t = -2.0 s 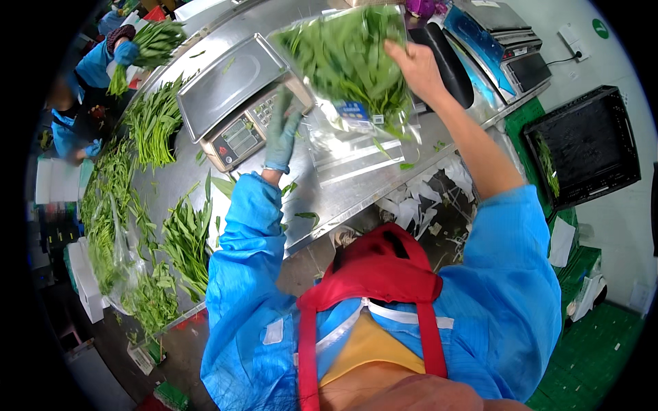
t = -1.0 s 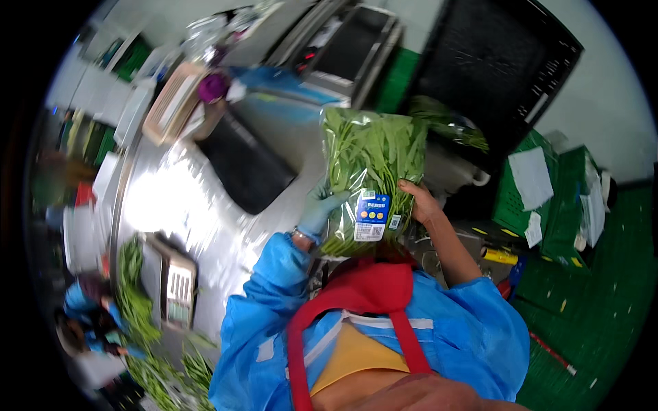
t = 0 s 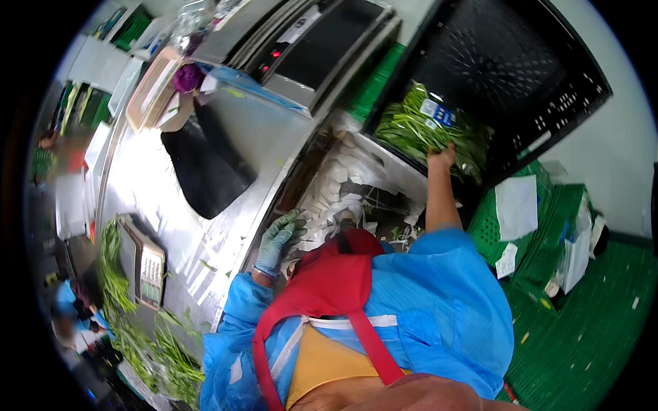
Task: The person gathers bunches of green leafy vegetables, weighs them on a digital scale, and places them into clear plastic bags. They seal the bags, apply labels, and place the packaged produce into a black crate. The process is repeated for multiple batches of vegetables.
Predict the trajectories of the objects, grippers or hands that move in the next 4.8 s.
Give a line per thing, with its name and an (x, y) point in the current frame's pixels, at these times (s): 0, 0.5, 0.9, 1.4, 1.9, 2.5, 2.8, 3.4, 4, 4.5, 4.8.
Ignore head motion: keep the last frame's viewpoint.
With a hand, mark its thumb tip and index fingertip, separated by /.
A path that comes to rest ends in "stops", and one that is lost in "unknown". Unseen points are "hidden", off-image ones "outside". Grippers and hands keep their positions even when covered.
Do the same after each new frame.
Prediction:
labelled clear bag of greens: (432, 128) (398, 151) stops
bunch of leafy greens: (177, 360) (177, 360) (177, 360) (177, 360) (177, 360) (177, 360) (180, 349) (114, 336) (119, 278) (115, 283) (115, 283)
left hand: (292, 225)/(299, 213) (151, 238)/(147, 221) (132, 337)/(132, 337) (126, 320)/(125, 313) (121, 262)/(119, 261) (172, 370)/(172, 381) (205, 362)/(202, 366) (126, 338)/(122, 338) (119, 282)/(115, 279) (124, 329)/(123, 323) (114, 314)/(114, 307)
right hand: (452, 141)/(447, 138) (254, 293)/(244, 290) (226, 371)/(225, 373) (128, 275)/(134, 275) (117, 258)/(122, 251) (143, 308)/(142, 302) (195, 356)/(200, 354) (175, 310)/(180, 308) (194, 283)/(198, 281) (163, 267)/(167, 265) (150, 269)/(154, 262)

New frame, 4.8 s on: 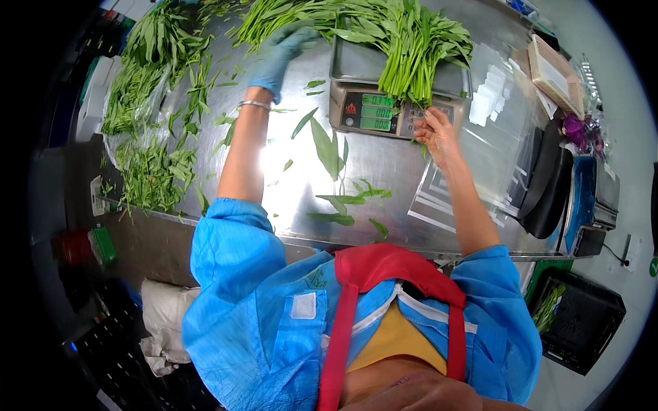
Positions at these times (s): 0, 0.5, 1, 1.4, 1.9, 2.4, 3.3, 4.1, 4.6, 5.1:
small handful of leafy stems: hidden hidden outside (222, 145) (234, 112) stops
left hand: (306, 30)/(309, 25) (384, 56)/(378, 58) (338, 17)/(338, 20) (235, 205)/(232, 197) (258, 79)/(247, 55) (426, 59)/(439, 45) (399, 53)/(409, 42) (397, 43)/(409, 34) (399, 50)/(410, 42) (390, 35)/(401, 22)
right hand: (428, 113)/(426, 112) (414, 77)/(418, 56) (387, 71)/(384, 53) (461, 82)/(459, 76) (431, 109)/(426, 110) (417, 110)/(407, 110) (434, 112)/(430, 110) (398, 60)/(404, 55) (389, 65)/(391, 62) (395, 209)/(397, 205)

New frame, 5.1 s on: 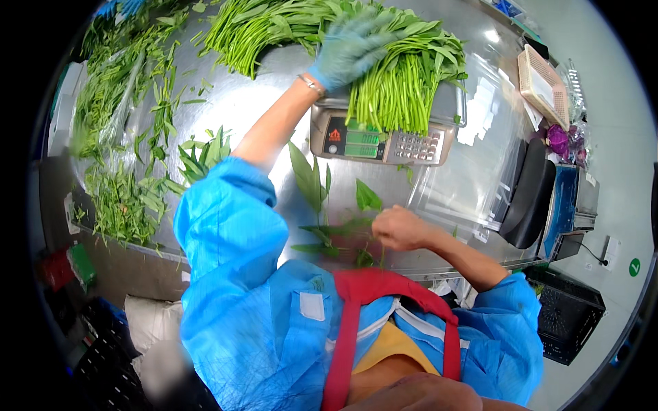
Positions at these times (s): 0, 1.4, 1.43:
left hand: (385, 52)/(399, 36) (367, 87)/(343, 78) (366, 84)/(343, 78)
right hand: (382, 239)/(384, 235) (422, 133)/(419, 136) (426, 134)/(423, 136)

